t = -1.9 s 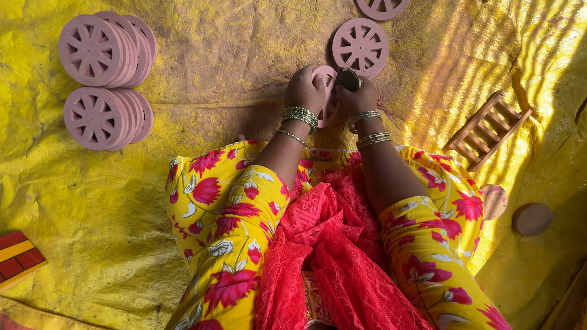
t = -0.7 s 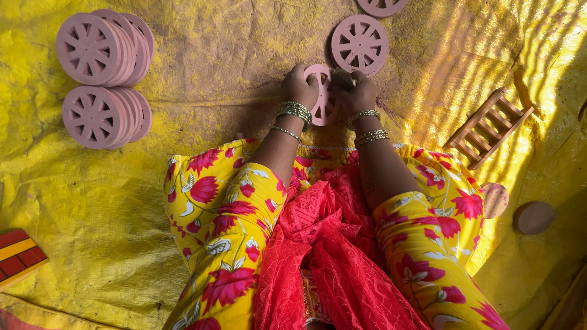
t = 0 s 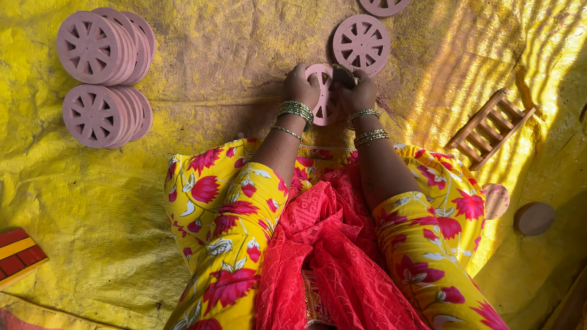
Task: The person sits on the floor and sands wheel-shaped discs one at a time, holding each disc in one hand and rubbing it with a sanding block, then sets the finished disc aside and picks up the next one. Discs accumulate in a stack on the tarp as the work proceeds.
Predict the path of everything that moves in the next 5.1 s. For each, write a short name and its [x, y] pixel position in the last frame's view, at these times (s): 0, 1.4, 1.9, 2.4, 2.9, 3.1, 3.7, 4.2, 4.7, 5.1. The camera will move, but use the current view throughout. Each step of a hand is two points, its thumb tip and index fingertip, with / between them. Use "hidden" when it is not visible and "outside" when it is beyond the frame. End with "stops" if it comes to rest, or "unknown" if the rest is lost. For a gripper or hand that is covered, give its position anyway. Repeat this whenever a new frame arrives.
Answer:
right hand: [332, 78]/[349, 65] [338, 68]/[352, 59] [332, 79]/[342, 66] [325, 81]/[334, 68] [332, 85]/[341, 69] [334, 84]/[343, 68] [334, 84]/[346, 68] [329, 79]/[340, 74] [339, 77]/[350, 68] [334, 76]/[340, 70]

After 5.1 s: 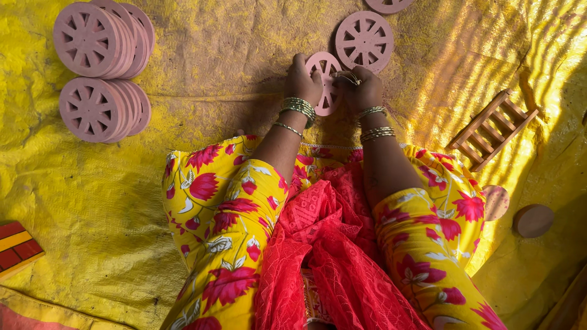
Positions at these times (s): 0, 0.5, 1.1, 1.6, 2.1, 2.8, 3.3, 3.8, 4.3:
dark folded sandpaper pad: [347, 80] [361, 69] [352, 66] [353, 64] [353, 69] [341, 76] [346, 73] [342, 75] [349, 75]
left hand: [321, 67]/[307, 53] [326, 63]/[315, 47] [330, 70]/[329, 53] [333, 71]/[327, 57] [323, 70]/[318, 41] [323, 68]/[316, 45] stops
right hand: [335, 74]/[342, 67] [339, 69]/[350, 53] [338, 63]/[350, 59] [333, 64]/[345, 53] [335, 71]/[350, 62] [322, 80]/[332, 65] [329, 73]/[342, 62] [334, 73]/[337, 62] [337, 75]/[339, 68]

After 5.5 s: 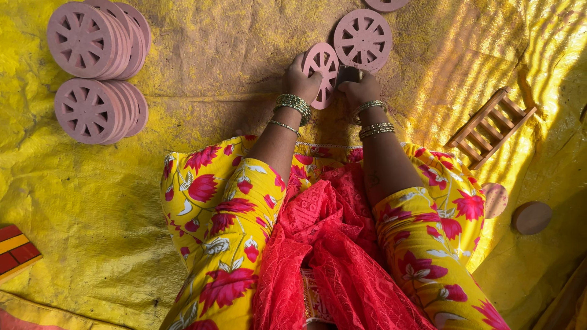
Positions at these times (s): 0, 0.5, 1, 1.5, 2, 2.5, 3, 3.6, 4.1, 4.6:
dark folded sandpaper pad: [349, 75] [347, 71] [348, 73] [338, 67] [332, 72] [337, 76] [335, 76] [334, 71] [335, 78] [331, 75]
left hand: [320, 68]/[314, 50] [321, 67]/[313, 49] [321, 67]/[315, 50] [320, 67]/[313, 50] [319, 59]/[309, 42] [314, 58]/[304, 50] [315, 59]/[302, 52] [316, 60]/[308, 50] [315, 59]/[307, 50] [310, 60]/[298, 56]
right hand: [336, 81]/[345, 68] [328, 72]/[341, 61] [330, 75]/[348, 60] [323, 75]/[334, 58] [320, 77]/[324, 62] [322, 76]/[322, 65] [322, 75]/[318, 68] [322, 74]/[323, 63] [315, 76]/[316, 69] [316, 78]/[325, 60]

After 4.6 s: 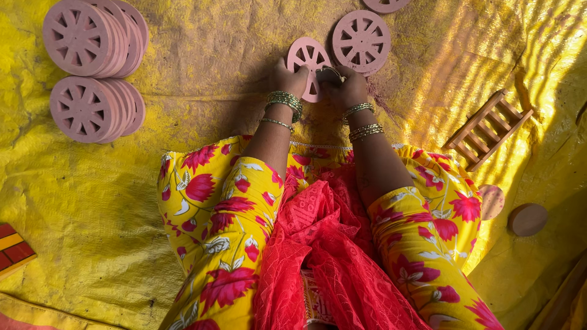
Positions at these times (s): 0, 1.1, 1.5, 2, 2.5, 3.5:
dark folded sandpaper pad: [329, 76] [349, 60] [351, 64] [349, 66] [343, 68] [338, 70]
left hand: [308, 60]/[297, 56] [316, 58]/[308, 45] [318, 65]/[309, 53] [320, 60]/[312, 45] [320, 58]/[313, 46] [313, 66]/[308, 53]
right hand: [315, 79]/[323, 61] [328, 53]/[339, 38] [337, 56]/[349, 49] [331, 67]/[345, 48] [323, 72]/[338, 54] [324, 66]/[337, 53]

